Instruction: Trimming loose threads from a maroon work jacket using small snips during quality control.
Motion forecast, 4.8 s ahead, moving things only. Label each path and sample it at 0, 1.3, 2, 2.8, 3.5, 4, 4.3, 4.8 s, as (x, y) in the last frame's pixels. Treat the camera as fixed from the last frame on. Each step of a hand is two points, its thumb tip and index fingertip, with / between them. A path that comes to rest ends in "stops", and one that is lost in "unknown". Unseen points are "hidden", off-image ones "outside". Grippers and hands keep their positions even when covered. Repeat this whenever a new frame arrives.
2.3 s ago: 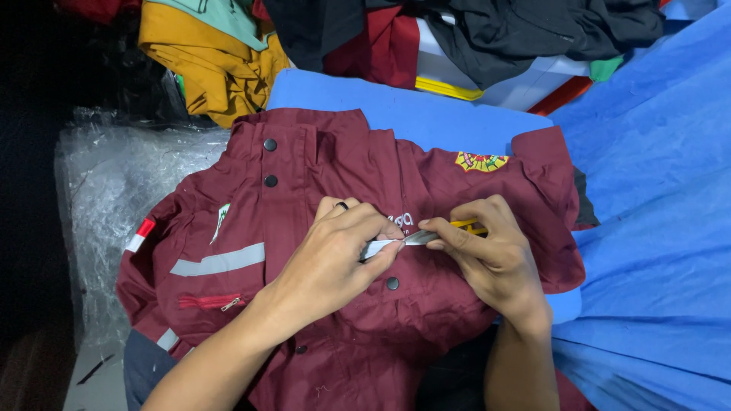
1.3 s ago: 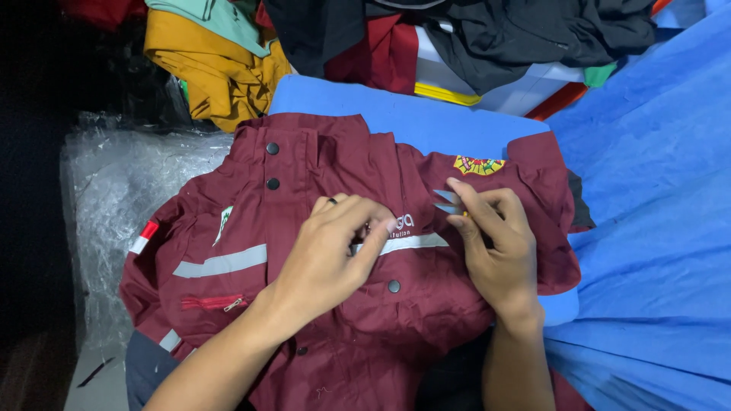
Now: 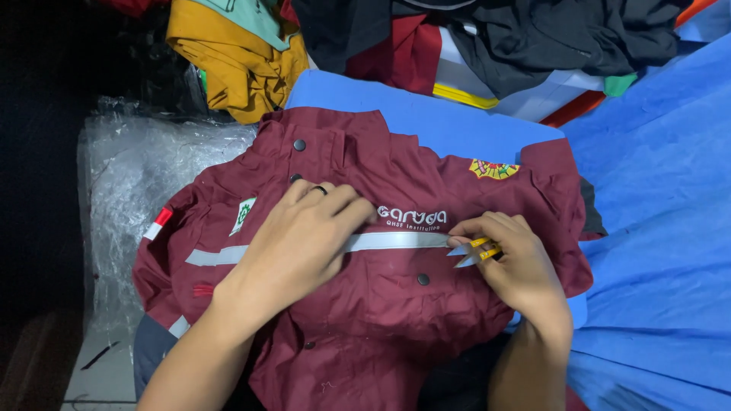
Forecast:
yellow thread snips: (477, 250) (493, 255) (465, 294) (459, 254) (490, 255) (483, 244) (476, 242) (444, 300)
left hand: (338, 230)/(361, 221) (409, 284)/(402, 283) (416, 284)/(400, 273) (419, 284)/(402, 244) (378, 213)/(378, 232) (372, 213)/(364, 167) (380, 261)/(387, 252) (375, 281)/(367, 250)
right hand: (454, 243)/(454, 240) (459, 233)/(459, 229) (426, 273)/(419, 273) (427, 244)/(419, 243) (447, 236)/(447, 232) (448, 220)/(450, 230) (444, 222)/(455, 228) (421, 265)/(416, 250)

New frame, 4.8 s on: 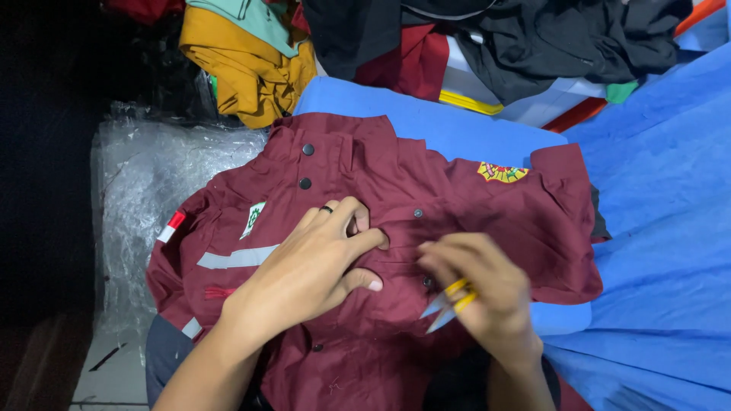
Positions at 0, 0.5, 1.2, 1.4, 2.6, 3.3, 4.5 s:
yellow thread snips: (453, 300) (437, 301) (422, 267) (424, 260) (421, 261) (416, 262) (507, 225)
left hand: (385, 282)/(377, 252) (377, 262)/(380, 268) (370, 243)/(368, 258) (368, 243)/(368, 259) (368, 240)/(372, 257) (354, 241)/(369, 254) (275, 149)/(273, 167)
right hand: (430, 266)/(425, 251) (402, 289)/(406, 272) (413, 282)/(406, 245) (415, 271)/(409, 239) (410, 274)/(403, 251) (409, 270)/(401, 249) (492, 220)/(474, 218)

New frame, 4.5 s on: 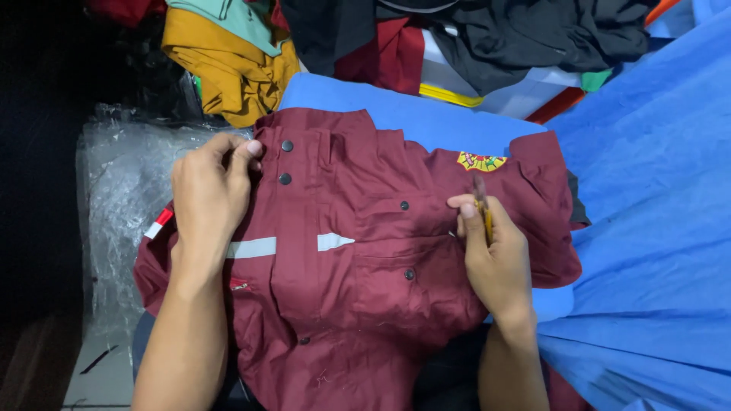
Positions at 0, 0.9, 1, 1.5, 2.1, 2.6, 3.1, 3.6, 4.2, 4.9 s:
yellow thread snips: (484, 210) (471, 246) (479, 240) (481, 233) (479, 231) (478, 231) (482, 230) (479, 267) (470, 252) (470, 253)
left hand: (255, 142)/(254, 160) (335, 199)/(319, 228) (346, 199)/(332, 190) (409, 256)/(410, 256) (408, 262)/(419, 247) (413, 261)/(416, 245) (414, 253)/(398, 245) (410, 252)/(395, 256) (402, 268)/(404, 269) (397, 244)/(402, 243)
right hand: (469, 206)/(453, 206) (433, 221)/(438, 226) (438, 217)/(441, 215) (430, 215)/(434, 223) (428, 216)/(432, 223) (428, 215)/(431, 223) (429, 217)/(432, 219) (429, 267)/(435, 241) (424, 247)/(425, 239) (418, 249)/(413, 240)

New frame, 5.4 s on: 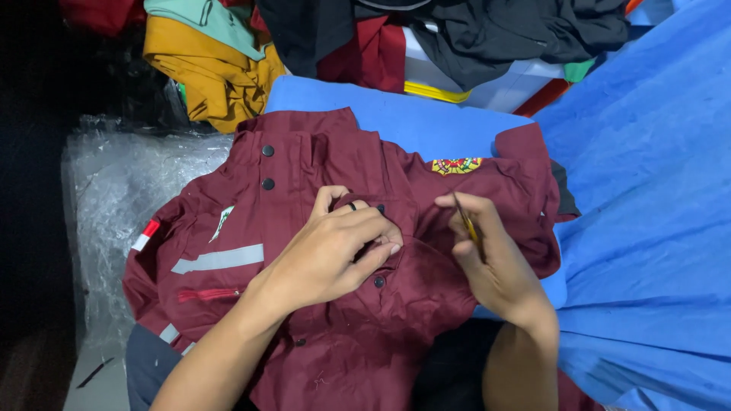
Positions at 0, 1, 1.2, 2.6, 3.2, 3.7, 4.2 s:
yellow thread snips: (468, 223) (458, 238) (455, 239) (445, 245) (464, 229) (461, 218) (450, 213)
left hand: (390, 247)/(389, 248) (397, 237)/(398, 247) (397, 235)/(397, 247) (333, 201)/(338, 198) (341, 219)/(330, 233) (368, 279)/(340, 228) (319, 284)/(367, 274)
right hand: (458, 245)/(441, 203) (449, 249)/(434, 235) (446, 250)/(430, 233) (411, 227)/(415, 225) (430, 201)/(429, 213) (435, 204)/(446, 213) (427, 209)/(444, 220)

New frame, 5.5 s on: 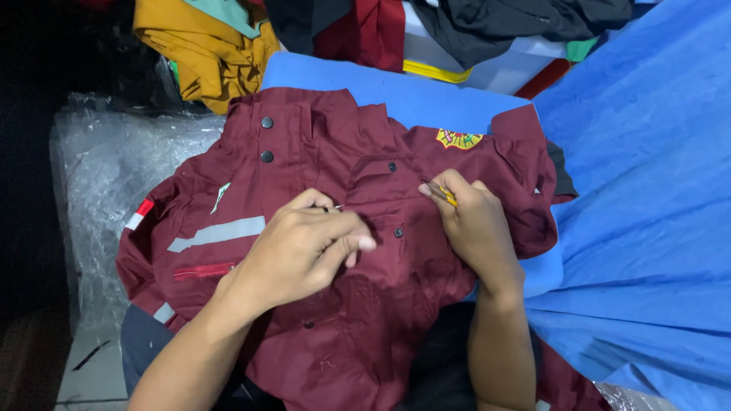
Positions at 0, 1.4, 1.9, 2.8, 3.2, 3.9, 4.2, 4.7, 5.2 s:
maroon work jacket: (345, 232) (345, 233) (346, 233) (348, 231) (362, 225) (346, 230) stops
yellow thread snips: (447, 195) (447, 196) (446, 195) (467, 193) (500, 183) (443, 208) (467, 206) (451, 231) (442, 235)
left hand: (359, 233)/(363, 252) (361, 285)/(370, 302) (336, 213)/(328, 221) (377, 275)/(373, 294) (356, 251)/(377, 270) (365, 247)/(338, 219) (367, 218)/(343, 163) (373, 230)/(375, 226) (363, 209)/(372, 211)
right hand: (425, 192)/(437, 199) (425, 191)/(439, 201) (425, 192)/(439, 200) (445, 178)/(446, 188) (478, 156)/(484, 179) (408, 214)/(422, 169) (418, 199)/(425, 181) (417, 223)/(406, 217) (415, 219)/(399, 213)

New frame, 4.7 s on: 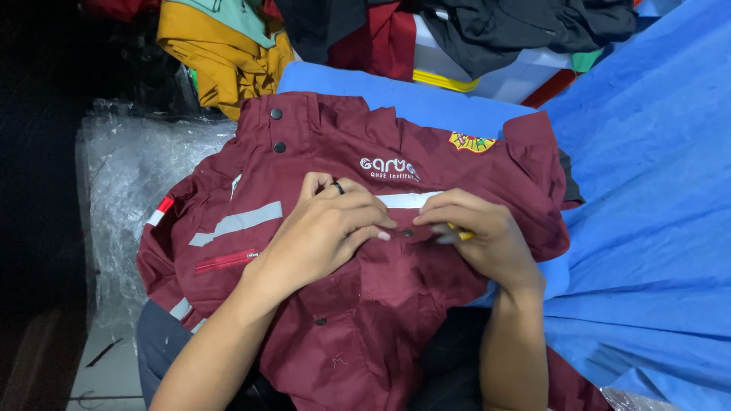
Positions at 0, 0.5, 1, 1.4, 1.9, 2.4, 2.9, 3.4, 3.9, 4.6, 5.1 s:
yellow thread snips: (458, 234) (449, 238) (445, 235) (442, 232) (443, 237) (438, 247) (453, 234) (435, 308) (420, 298) (440, 253) (437, 247)
left hand: (383, 233)/(385, 229) (373, 212)/(382, 214) (370, 225)/(379, 230) (381, 218)/(387, 223) (373, 221)/(384, 229) (375, 240)/(379, 251) (374, 236)/(381, 247) (354, 282)/(373, 273) (382, 329)/(372, 269) (375, 241)/(364, 252) (391, 248)/(384, 258)
right hand: (425, 226)/(415, 221) (423, 222)/(408, 217) (413, 231)/(401, 224) (411, 228)/(400, 221) (413, 233)/(402, 227) (420, 250)/(410, 243) (422, 231)/(405, 230) (404, 312)/(402, 280) (398, 285)/(402, 279) (401, 245)/(397, 243) (402, 248)/(396, 244)

